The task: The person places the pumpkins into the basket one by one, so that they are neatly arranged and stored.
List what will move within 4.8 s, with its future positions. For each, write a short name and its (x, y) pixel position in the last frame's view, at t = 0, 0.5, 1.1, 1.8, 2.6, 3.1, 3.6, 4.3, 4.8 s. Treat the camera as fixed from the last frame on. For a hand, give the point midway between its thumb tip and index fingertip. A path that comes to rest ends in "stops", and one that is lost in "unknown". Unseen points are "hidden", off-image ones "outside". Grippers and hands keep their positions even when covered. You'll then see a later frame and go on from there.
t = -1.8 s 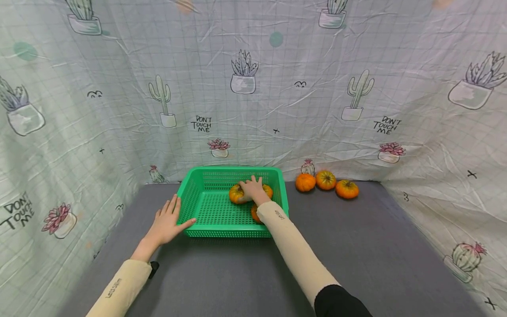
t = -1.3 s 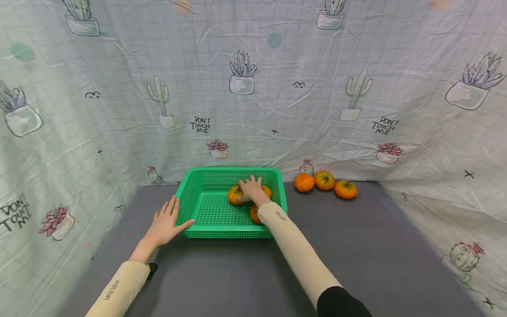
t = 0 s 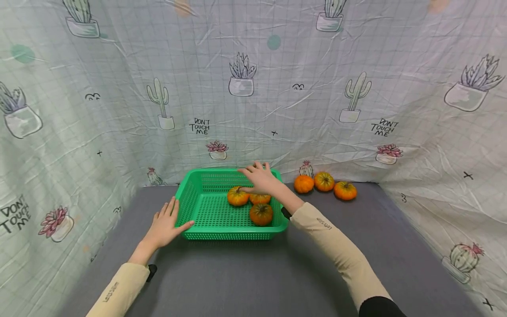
right hand: (237, 181) (262, 185) (301, 197) (336, 194) (348, 185) (349, 181) (345, 184) (344, 191) (343, 193)

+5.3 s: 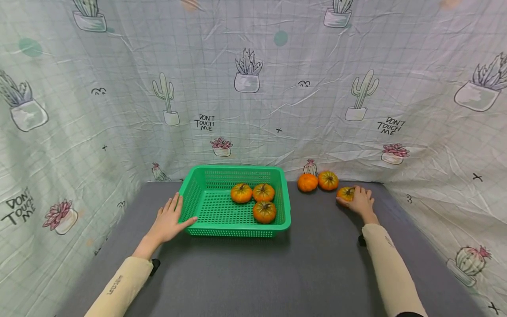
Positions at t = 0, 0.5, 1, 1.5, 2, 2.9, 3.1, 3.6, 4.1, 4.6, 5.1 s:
small orange-green pumpkin: (348, 195) (347, 195) (340, 195) (327, 196) (312, 195) (276, 192) (266, 190) (246, 183) (233, 182) (234, 189) (235, 195)
right hand: (345, 194) (344, 193) (337, 193) (322, 194) (308, 194) (270, 192) (261, 189) (240, 182) (226, 182) (226, 189) (228, 196)

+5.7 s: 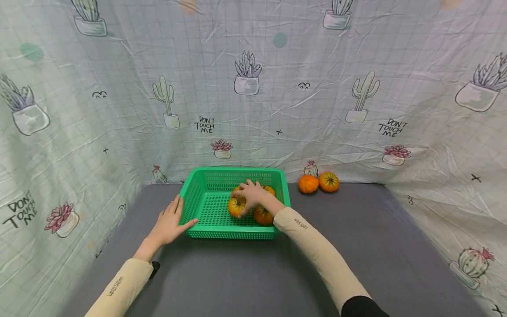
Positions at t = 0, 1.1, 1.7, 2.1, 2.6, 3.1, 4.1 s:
right hand: (232, 207) (234, 213) (233, 208) (229, 204) (239, 204) (270, 202) (321, 187)

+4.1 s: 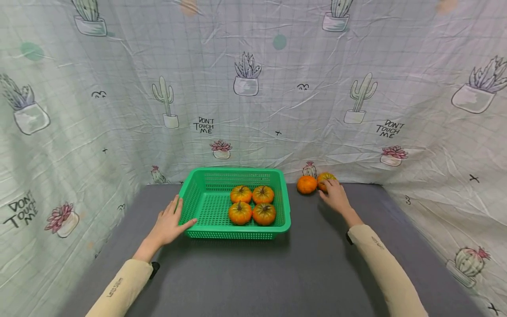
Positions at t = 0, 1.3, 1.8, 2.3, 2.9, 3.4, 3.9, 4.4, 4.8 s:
small yellow-orange pumpkin: (326, 182) (327, 183) (329, 187) (329, 188) (328, 190) (326, 191) (322, 193) (312, 196) (301, 195)
right hand: (319, 187) (322, 184) (321, 185) (321, 188) (325, 186) (324, 191) (320, 193) (311, 197) (297, 196)

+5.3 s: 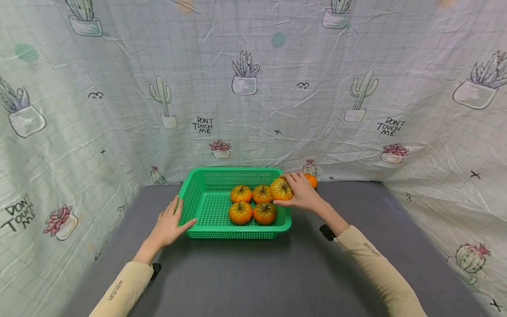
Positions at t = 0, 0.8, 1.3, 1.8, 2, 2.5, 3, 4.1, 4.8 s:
small yellow-orange pumpkin: (281, 190) (247, 184) (234, 182) (222, 186) (220, 188) (220, 193) stops
right hand: (275, 191) (240, 185) (229, 180) (216, 185) (214, 187) (213, 192) (216, 195) (215, 205) (214, 201)

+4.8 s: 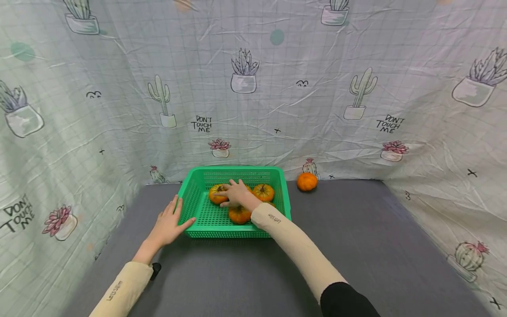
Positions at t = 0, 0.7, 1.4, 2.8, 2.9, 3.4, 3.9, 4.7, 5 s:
right hand: (214, 200) (212, 196) (241, 191) (305, 181) (306, 180) (309, 178) (308, 181) (310, 183) (312, 186)

